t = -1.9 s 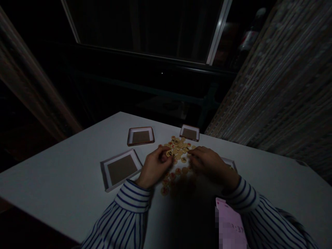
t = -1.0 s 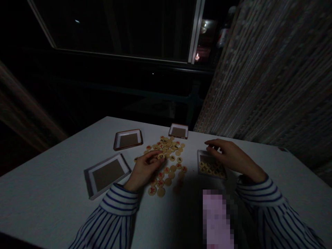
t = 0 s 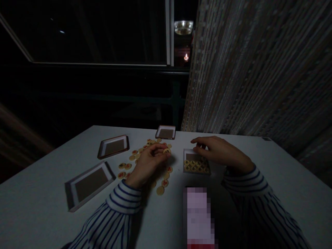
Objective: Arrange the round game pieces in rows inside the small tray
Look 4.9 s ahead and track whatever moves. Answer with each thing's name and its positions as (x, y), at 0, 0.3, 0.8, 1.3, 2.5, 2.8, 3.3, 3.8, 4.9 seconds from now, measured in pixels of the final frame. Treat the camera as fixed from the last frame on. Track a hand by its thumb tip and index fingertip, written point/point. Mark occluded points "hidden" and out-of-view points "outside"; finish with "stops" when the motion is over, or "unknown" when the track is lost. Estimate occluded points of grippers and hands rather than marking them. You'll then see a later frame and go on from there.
round wooden game piece with black character: (167, 151) (175, 146) (189, 135) (192, 138) (192, 140) stops
left hand: (171, 154)/(167, 149) (179, 148)/(176, 143) (192, 136)/(190, 132) (192, 135)/(192, 133) (194, 138)/(193, 136) (193, 138)/(193, 138) (193, 138)/(191, 136) (194, 141)/(194, 139) (194, 141)/(193, 139)
right hand: (195, 149)/(191, 143) (200, 146)/(195, 140) (204, 138)/(199, 138) (198, 138)/(192, 141) (196, 140)/(192, 143) (197, 143)/(193, 145) (196, 142)/(191, 142) (198, 143)/(192, 143) (198, 145)/(191, 140)

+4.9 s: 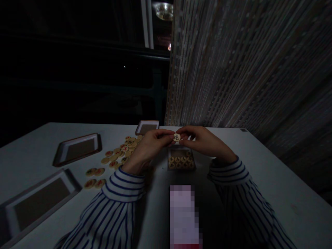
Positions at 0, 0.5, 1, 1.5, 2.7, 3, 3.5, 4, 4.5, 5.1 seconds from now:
round wooden game piece with black character: (177, 138) (178, 139) (178, 141) (182, 145) (183, 152) stops
left hand: (177, 137)/(177, 135) (177, 137)/(177, 136) (176, 140)/(176, 137) (169, 143)/(170, 139) (168, 152)/(171, 150) stops
right hand: (181, 142)/(174, 136) (179, 142)/(175, 137) (177, 146)/(175, 139) (183, 148)/(181, 145) (184, 153)/(183, 152) stops

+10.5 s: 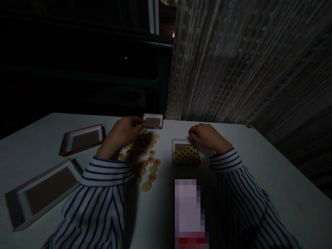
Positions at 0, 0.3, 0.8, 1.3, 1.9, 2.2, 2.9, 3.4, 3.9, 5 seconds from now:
round wooden game piece with black character: hidden hidden hidden (150, 138) (150, 139) (149, 139) (150, 133) (154, 130) (160, 131) (171, 132)
right hand: (191, 133)/(190, 135) (181, 135)/(180, 134) (155, 140)/(154, 136) (148, 142)/(149, 138) (147, 142)/(148, 138) (147, 142)/(147, 138) (150, 137)/(149, 130) (153, 135)/(152, 128) (161, 138)/(161, 128) (176, 134)/(172, 131)

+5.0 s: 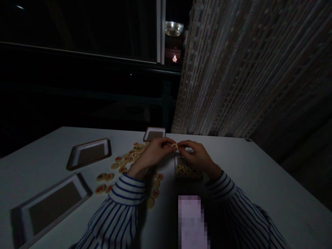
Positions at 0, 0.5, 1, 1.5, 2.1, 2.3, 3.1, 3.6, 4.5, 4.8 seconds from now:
round wooden game piece with black character: (175, 147) (180, 150) (180, 150) (181, 151) (182, 151) (182, 151) (183, 151) (182, 150) (185, 155) (185, 157)
left hand: (178, 148)/(177, 146) (181, 147)/(182, 148) (181, 148)/(183, 147) (180, 149)/(182, 150) (181, 149)/(182, 150) (180, 149)/(182, 150) (181, 150)/(183, 150) (179, 149)/(182, 148) (176, 153)/(178, 154) (176, 155)/(177, 156)
right hand: (180, 149)/(176, 146) (184, 150)/(180, 149) (184, 153)/(180, 149) (183, 156)/(180, 148) (183, 157)/(181, 149) (182, 157)/(181, 149) (184, 155)/(181, 149) (183, 153)/(181, 149) (187, 156)/(184, 154) (186, 159)/(185, 157)

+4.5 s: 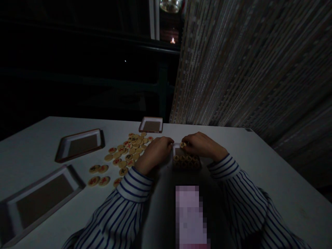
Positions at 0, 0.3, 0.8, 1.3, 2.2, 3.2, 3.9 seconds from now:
round wooden game piece with black character: (183, 145) (183, 148) (183, 151) stops
right hand: (185, 147)/(182, 145) (184, 149)/(183, 148) (185, 151)/(184, 151) stops

